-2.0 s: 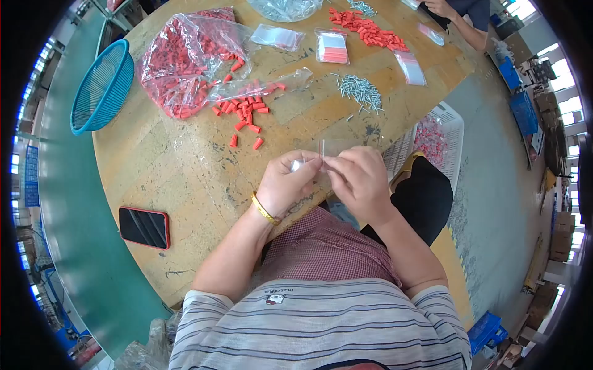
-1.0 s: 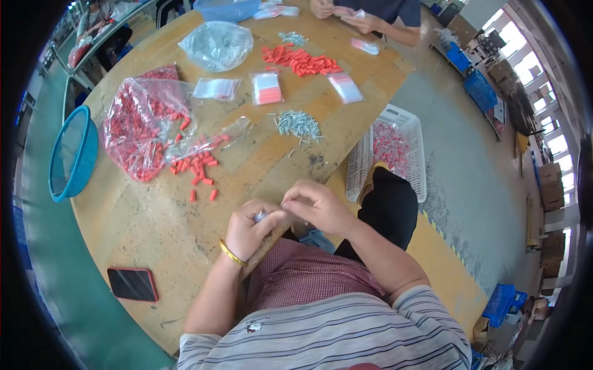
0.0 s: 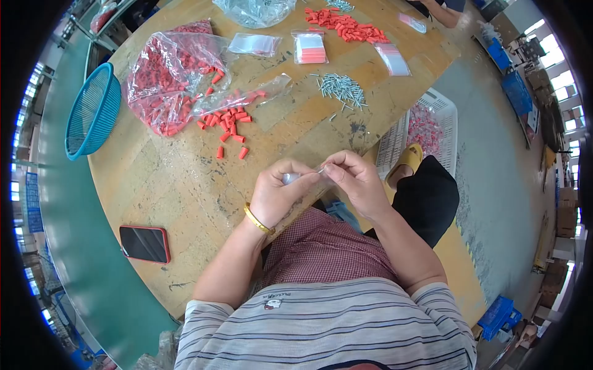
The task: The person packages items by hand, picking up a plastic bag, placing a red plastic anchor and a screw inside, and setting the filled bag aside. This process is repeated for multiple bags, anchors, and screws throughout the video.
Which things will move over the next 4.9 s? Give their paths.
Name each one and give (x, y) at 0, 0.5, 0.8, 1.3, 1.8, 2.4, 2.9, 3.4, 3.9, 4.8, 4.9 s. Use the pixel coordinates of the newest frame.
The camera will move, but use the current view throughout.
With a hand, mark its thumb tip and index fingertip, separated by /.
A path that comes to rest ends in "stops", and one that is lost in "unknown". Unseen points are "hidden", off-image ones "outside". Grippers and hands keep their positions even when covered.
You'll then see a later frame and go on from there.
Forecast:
small clear zip bag: (322, 176) (328, 180) (321, 165) (321, 165) (311, 169) (319, 174) (330, 186) (295, 166) (307, 164) (316, 167) (315, 167)
folded bunch of small zip bags: (290, 178) (294, 179) (290, 176) (293, 177) (287, 172) (295, 181) (301, 189) hidden hidden hidden hidden
red plastic anchor: (244, 153) (244, 153) (244, 153) (244, 153) (244, 153) (244, 153) (224, 138) (296, 149) (304, 151) (318, 164) (317, 164)
left hand: (313, 179)/(312, 177) (317, 183)/(316, 173) (310, 177)/(303, 177) (311, 176)/(308, 173) (302, 167)/(298, 167) (305, 186)/(306, 180) (315, 192)/(314, 184) (297, 171)/(296, 164) (304, 174)/(307, 169) (308, 182)/(311, 173) (308, 182)/(311, 174)
right hand: (328, 166)/(322, 166) (332, 171)/(330, 167) (328, 170)/(334, 161) (321, 174)/(325, 172) (317, 177)/(322, 176) (295, 141)/(293, 135) (241, 150)/(244, 148) (303, 160)/(303, 148) (311, 160)/(313, 153) (364, 111)/(369, 106) (364, 110)/(369, 106)

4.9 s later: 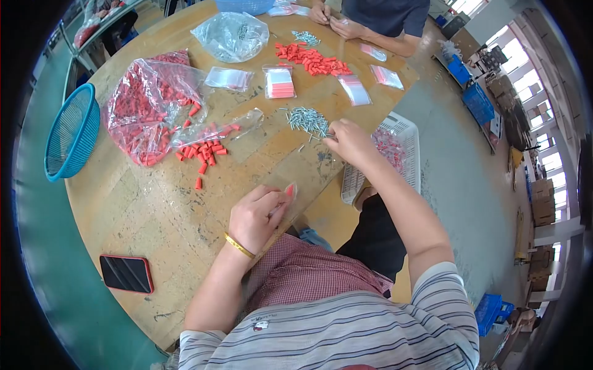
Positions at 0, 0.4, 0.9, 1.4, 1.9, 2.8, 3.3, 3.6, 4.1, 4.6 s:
small clear zip bag: (289, 193) (289, 194) (282, 193) (285, 189) (282, 191) (295, 201) (350, 153) (364, 144) (416, 124) hidden
folded bunch of small zip bags: hidden hidden hidden hidden (266, 206) (262, 204) (329, 154) (344, 144) (346, 145) (349, 146)
red plastic anchor: (290, 191) (291, 190) (284, 190) (286, 186) (288, 192) (291, 204) (350, 167) (378, 149) (412, 127) hidden
silver screw: (327, 136) (324, 133) (286, 184) hidden hidden hidden hidden hidden hidden hidden
silver screw: hidden hidden hidden (298, 150) (282, 187) hidden hidden hidden hidden hidden
left hand: (283, 208)/(286, 200) (284, 207)/(286, 200) (277, 201)/(278, 194) (278, 203)/(279, 195) (278, 201)/(277, 194) (281, 200)/(279, 200) (345, 157)/(344, 156) (357, 148)/(354, 147) (358, 148)/(359, 144) (361, 147)/(361, 139)
right hand: (329, 139)/(334, 135) (329, 135)/(329, 133) (291, 188)/(290, 181) (305, 152)/(303, 148) (289, 187)/(284, 181) (304, 197)/(305, 192) (358, 151)/(360, 147) (371, 141)/(373, 138) (421, 130)/(422, 126) (373, 151)/(373, 142)

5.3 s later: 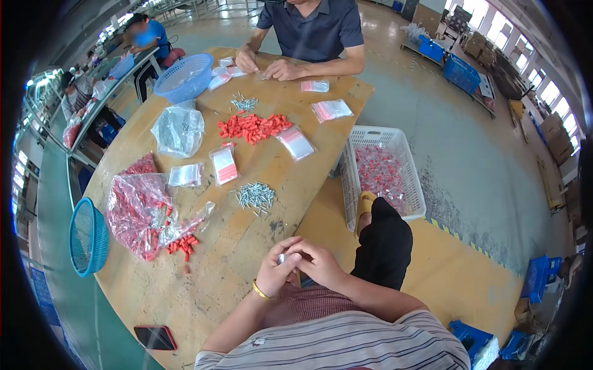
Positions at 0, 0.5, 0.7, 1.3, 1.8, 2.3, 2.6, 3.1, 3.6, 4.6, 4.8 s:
small clear zip bag: hidden hidden hidden hidden hidden hidden hidden hidden (256, 254) (249, 245) (242, 248)
folded bunch of small zip bags: (282, 258) (257, 263) (248, 260) (244, 258) (245, 257) (244, 257) (246, 257) (245, 254) (246, 259) (212, 265) (226, 268)
pack of red-striped zip bags: (332, 110) (332, 110) (332, 110) (325, 112) (337, 133) (327, 131) (325, 132) (317, 129) stops
left hand: (297, 255)/(298, 240) (269, 261)/(270, 255) (259, 257)/(260, 255) (249, 257)/(251, 254) (249, 256)/(251, 251) (249, 254)/(252, 250) (249, 254)/(253, 251) (248, 251)/(252, 251) (254, 251)/(251, 250) (224, 256)/(225, 258) (238, 259)/(237, 252)
right hand: (292, 259)/(291, 252) (286, 257)/(285, 257) (278, 249)/(277, 245) (327, 110)/(324, 100) (336, 114)/(333, 120) (336, 108)/(329, 114) (324, 111)/(321, 114) (327, 107)/(327, 107) (259, 257)/(260, 247) (250, 248)/(252, 246) (245, 255)/(246, 251)

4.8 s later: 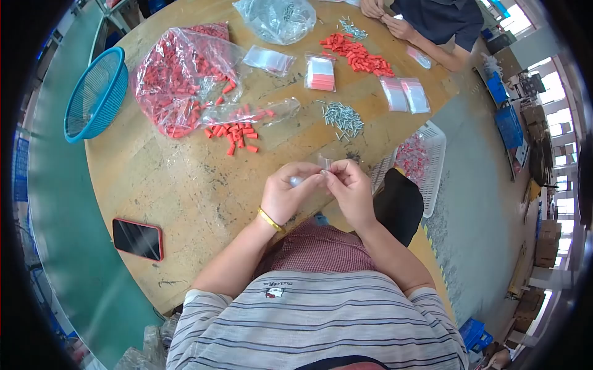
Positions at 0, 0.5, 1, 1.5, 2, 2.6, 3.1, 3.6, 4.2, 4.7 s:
small clear zip bag: (325, 166) (320, 173) (325, 176) (315, 182) (324, 179) (324, 175) (309, 185) (313, 180) (312, 173) (316, 175)
folded bunch of small zip bags: (296, 181) (293, 179) (298, 182) (299, 186) (301, 188) (306, 190) (301, 187) (297, 185) hidden hidden
red plastic anchor: hidden hidden hidden hidden hidden hidden hidden (273, 134) (314, 168) (317, 172)
left hand: (319, 177)/(318, 168) (313, 174)/(315, 171) (318, 183)/(311, 184) (314, 186)/(304, 185) (318, 189)/(315, 184) (317, 187)/(315, 180) (311, 192)/(310, 186) (313, 188)/(310, 181) (305, 178)/(304, 174) (311, 185)/(310, 182)
right hand: (324, 175)/(326, 172) (324, 168)/(326, 161) (328, 172)/(325, 171) (320, 185)/(325, 179) (327, 185)/(330, 182) (327, 173)/(328, 176) (255, 141)/(254, 138) (278, 136)/(278, 133) (321, 173)/(319, 164) (317, 170)/(312, 152)

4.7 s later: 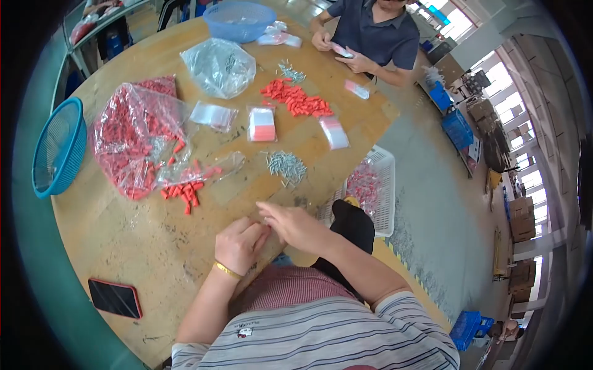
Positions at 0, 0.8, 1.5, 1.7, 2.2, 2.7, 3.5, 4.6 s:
folded bunch of small zip bags: hidden hidden hidden hidden hidden (245, 231) (246, 234) (259, 246)
red plastic anchor: (268, 222) (273, 228) (276, 231) (273, 229) (272, 230) (270, 231) (274, 236) hidden
silver screw: hidden hidden hidden (291, 173) (273, 224) (271, 226) hidden hidden
left hand: (265, 234)/(263, 232) (268, 236)/(268, 231) (269, 236)/(269, 230) (267, 234)/(267, 228) (263, 234)/(262, 228) (260, 226)/(259, 223) (267, 231)/(267, 229) (257, 221)/(273, 213)
right hand: (267, 221)/(261, 204) (305, 201)/(303, 197) (298, 179)/(298, 178) (298, 171)/(299, 169) (279, 225)/(278, 219) (279, 224)/(277, 220) (276, 229)/(276, 227) (273, 234)/(270, 231)

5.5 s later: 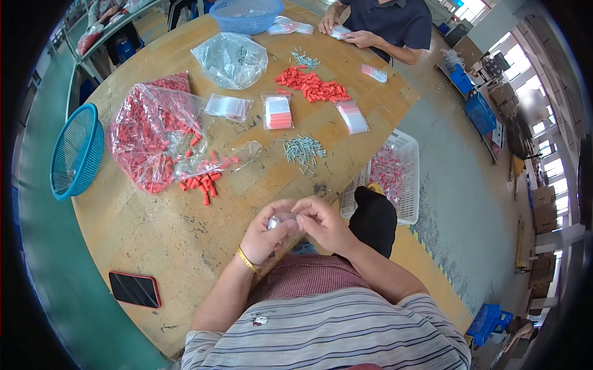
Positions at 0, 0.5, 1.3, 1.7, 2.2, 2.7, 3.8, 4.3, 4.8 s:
small clear zip bag: (288, 218) (290, 228) (298, 220) (294, 212) (294, 220) (291, 218) (288, 214) (279, 211) (279, 210)
red plastic anchor: hidden hidden hidden hidden hidden hidden (215, 162) (274, 194) (278, 205)
left hand: (292, 220)/(291, 206) (285, 218)/(289, 211) (289, 227)/(290, 221) (290, 222)/(281, 226) (291, 225)/(286, 222) (282, 222)/(284, 215) (283, 225)/(282, 220) (276, 220)/(276, 215) (272, 218)/(272, 211)
right hand: (300, 219)/(295, 212) (302, 218)/(297, 211) (303, 214)/(301, 213) (297, 214)/(297, 208) (297, 221)/(299, 218) (297, 215)/(299, 216) (231, 170)/(225, 164) (277, 201)/(277, 194) (288, 208)/(283, 201)

